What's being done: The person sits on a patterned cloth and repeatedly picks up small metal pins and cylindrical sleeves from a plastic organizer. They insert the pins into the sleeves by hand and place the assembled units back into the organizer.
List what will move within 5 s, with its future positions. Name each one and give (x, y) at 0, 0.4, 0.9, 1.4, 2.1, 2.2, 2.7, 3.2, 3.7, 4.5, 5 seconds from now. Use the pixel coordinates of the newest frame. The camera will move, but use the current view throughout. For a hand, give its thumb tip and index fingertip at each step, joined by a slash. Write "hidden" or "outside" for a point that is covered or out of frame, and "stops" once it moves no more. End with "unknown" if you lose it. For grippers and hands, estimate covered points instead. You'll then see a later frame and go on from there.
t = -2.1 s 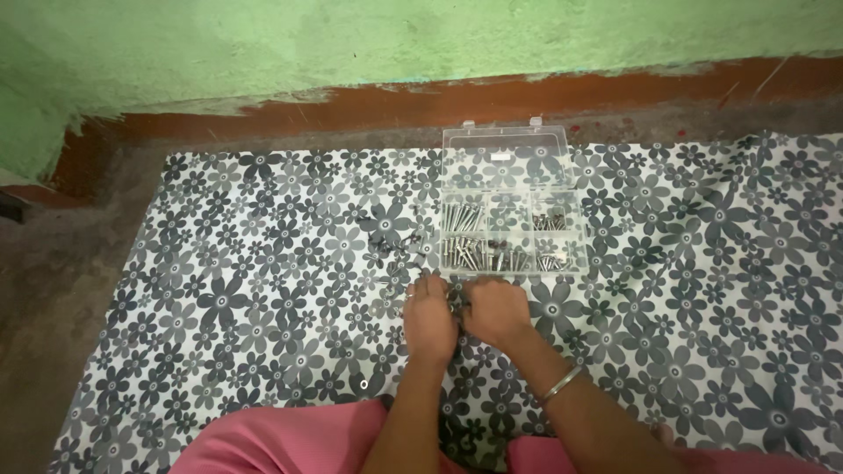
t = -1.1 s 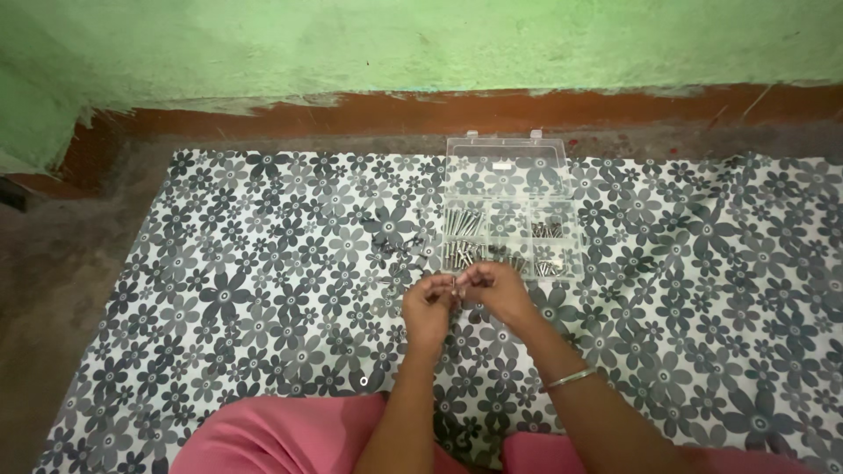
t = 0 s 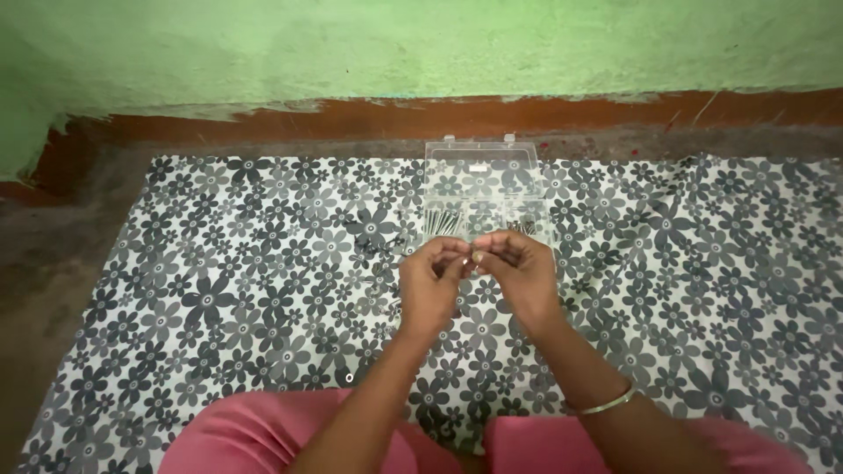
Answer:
small metal pin: (472, 255) (460, 245) (460, 235) (462, 234) (458, 238) (459, 239) (471, 236) (480, 233) (531, 230) (530, 260) (528, 258)
small cylindrical metal sleeve: (466, 259) (456, 246) (457, 233) (459, 234) (457, 237) (457, 238) (470, 236) (479, 232) (530, 229) (527, 260) (525, 258)
left hand: (462, 259)/(467, 249) (447, 249)/(444, 225) (449, 240)/(443, 218) (451, 242)/(441, 220) (452, 244)/(444, 222) (454, 244)/(445, 222) (472, 257)/(459, 215) (485, 271)/(467, 213) (502, 306)/(499, 247) (520, 313)/(519, 262) (527, 314)/(521, 258)
right hand: (480, 254)/(477, 242) (465, 250)/(470, 223) (466, 240)/(482, 204) (465, 238)/(487, 198) (464, 240)/(478, 204) (465, 241)/(477, 207) (476, 240)/(468, 223) (485, 235)/(479, 224) (535, 228)/(533, 218) (538, 259)/(534, 252) (533, 260)/(529, 254)

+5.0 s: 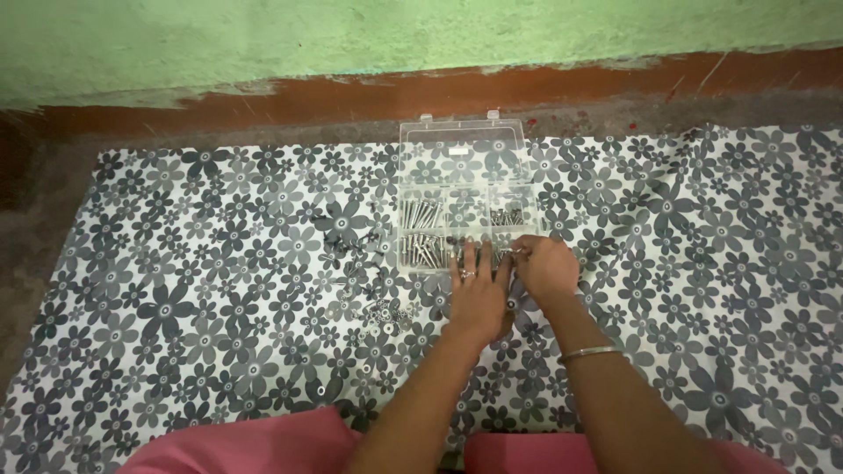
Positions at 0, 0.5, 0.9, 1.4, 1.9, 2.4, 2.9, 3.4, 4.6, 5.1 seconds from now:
small metal pin: hidden hidden hidden hidden (405, 270) (416, 249) (435, 238) (423, 265) stops
left hand: (512, 312)/(505, 252) (504, 314)/(491, 251) (374, 282)/(370, 272) (377, 290)/(366, 275) (383, 275)/(384, 263) (380, 278)/(382, 271) (331, 289)/(332, 288) (376, 280)/(371, 269) (424, 271)/(401, 246) (414, 286)/(406, 245)
right hand: (518, 253)/(514, 247) (507, 247)/(508, 243) (430, 282)/(424, 271) (427, 291)/(414, 277) (415, 276)/(409, 267) (422, 252)/(419, 247) (437, 236)/(434, 231) (433, 269)/(427, 265) (432, 276)/(427, 265) (435, 277)/(428, 263)

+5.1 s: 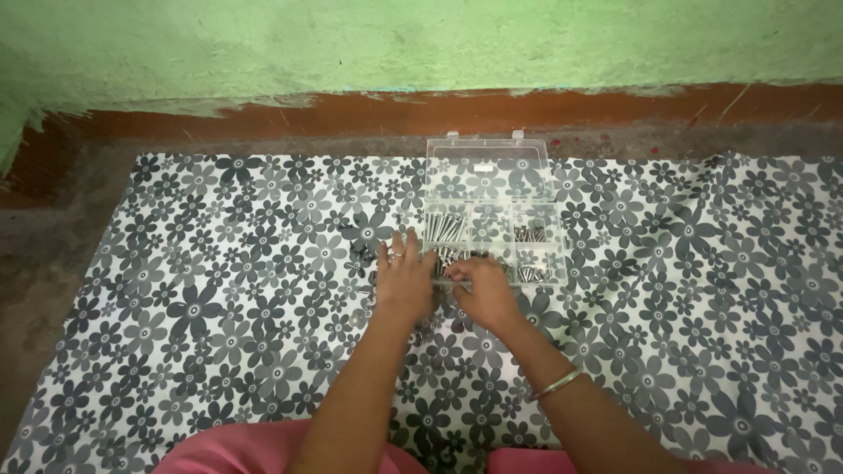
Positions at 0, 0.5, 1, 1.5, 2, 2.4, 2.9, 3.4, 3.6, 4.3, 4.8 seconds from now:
small metal pin: (448, 275) (447, 274) (449, 274) (451, 275) (451, 265) (457, 260) (481, 273) (474, 262) (473, 259) stops
small cylindrical metal sleeve: hidden hidden hidden hidden (446, 266) (453, 262) (476, 272) (470, 262) (470, 260) stops
left hand: (434, 296)/(428, 256) (420, 291)/(434, 266) (426, 285)/(430, 264) (426, 281)/(432, 276) (446, 271)/(443, 264) (456, 266)/(455, 260) (484, 278)/(483, 272) (475, 267)/(473, 260) (476, 262)/(467, 266) stops
right hand: (456, 288)/(449, 274) (457, 288)/(451, 273) (456, 287)/(450, 273) (461, 288)/(454, 274) (454, 270)/(453, 261) (461, 264)/(461, 254) (482, 280)/(488, 272) (477, 267)/(481, 256) (478, 262)/(478, 252) (475, 262)/(472, 250) (480, 258)/(478, 247)

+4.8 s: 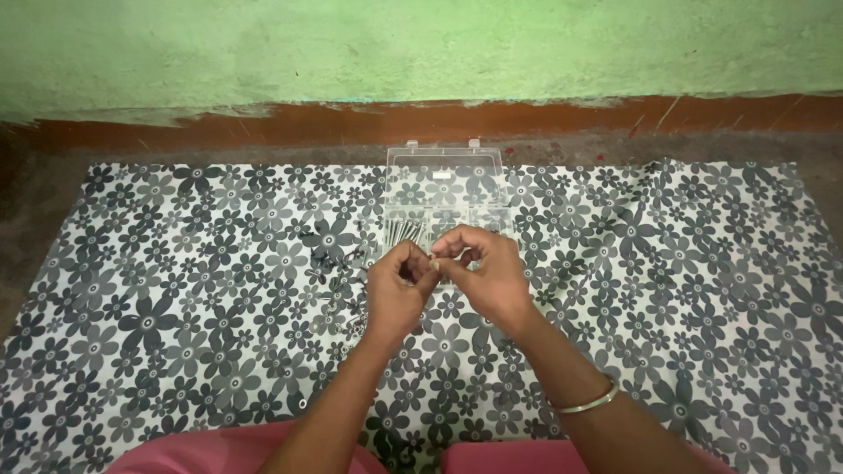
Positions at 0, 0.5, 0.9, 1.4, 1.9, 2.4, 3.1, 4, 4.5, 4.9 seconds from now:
small metal pin: (433, 259) (440, 257) (476, 238) (498, 263) (494, 264) hidden hidden hidden hidden hidden
small cylindrical metal sleeve: (431, 258) (439, 256) (475, 237) (497, 263) (493, 265) hidden hidden hidden hidden hidden
small metal pin: hidden hidden hidden hidden hidden hidden hidden hidden (338, 259) (373, 254)
small cylindrical metal sleeve: hidden hidden hidden hidden hidden hidden hidden hidden (332, 262) (357, 256)
left hand: (439, 267)/(426, 273) (444, 263)/(434, 268) (463, 277)/(456, 259) (479, 330)/(480, 281) (476, 342)/(476, 283) (357, 323)/(362, 305) (313, 301)/(319, 288) (314, 297)/(316, 292) (331, 264)/(332, 261) (356, 256)/(351, 243)
right hand: (438, 262)/(436, 251) (443, 260)/(440, 251) (479, 243)/(477, 230) (501, 264)/(501, 256) (498, 266)/(493, 256) (417, 297)/(408, 292) (354, 294)/(346, 294) (351, 288)/(343, 281) (342, 263)/(343, 261) (380, 263)/(378, 253)

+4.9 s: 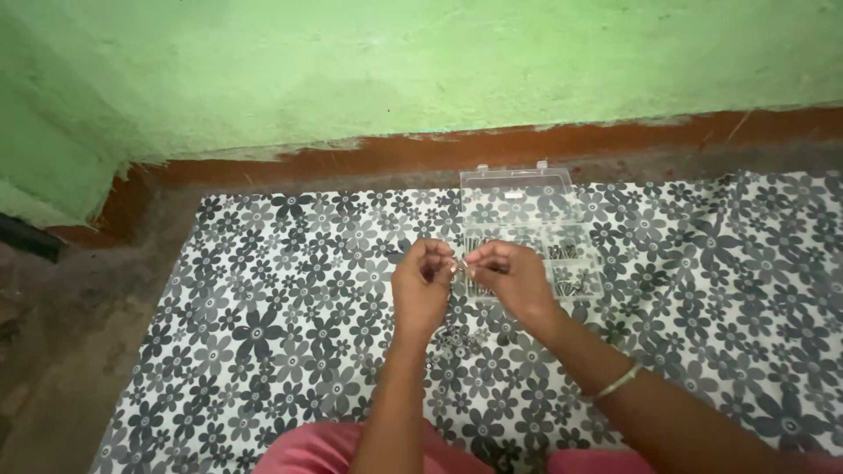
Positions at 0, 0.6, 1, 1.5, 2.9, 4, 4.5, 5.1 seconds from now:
small metal pin: (465, 265) (510, 274) (497, 270) (501, 267) (503, 268) (503, 269) (530, 249) (570, 280)
small cylindrical metal sleeve: (453, 266) (504, 276) (495, 270) (497, 267) (500, 267) (500, 267) (529, 246) (567, 281)
left hand: (452, 266)/(447, 254) (498, 281)/(490, 250) (492, 274)/(482, 243) (494, 270)/(484, 239) (495, 273)/(464, 224) (496, 276)/(470, 231) (513, 263)/(509, 238) (551, 287)/(559, 281)
right hand: (472, 273)/(469, 263) (517, 285)/(517, 267) (504, 280)/(502, 269) (506, 276)/(505, 261) (506, 269)/(526, 244) (506, 272)/(516, 249) (533, 260)/(523, 239) (577, 284)/(574, 278)

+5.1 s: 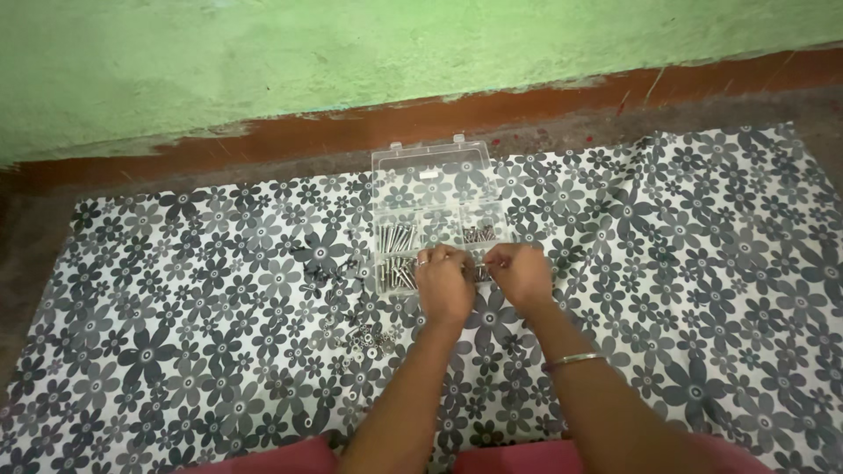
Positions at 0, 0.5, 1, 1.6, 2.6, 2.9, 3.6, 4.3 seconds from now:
small metal pin: hidden hidden hidden hidden (331, 279) (358, 263) (400, 282) (393, 259)
small cylindrical metal sleeve: hidden hidden hidden hidden (310, 276) (341, 265) (347, 271) (381, 268)
left hand: (463, 275)/(470, 268) (471, 279)/(472, 269) (350, 300)/(359, 294) (293, 301)/(303, 284) (304, 278)/(301, 266) (335, 270)/(318, 244) (344, 273)/(347, 264) (377, 266)/(377, 264)
right hand: (490, 268)/(488, 261) (488, 267)/(481, 262) (442, 282)/(430, 275) (348, 302)/(342, 295) (340, 284)/(337, 278) (365, 273)/(361, 263) (410, 283)/(397, 282) (398, 256)/(395, 254)

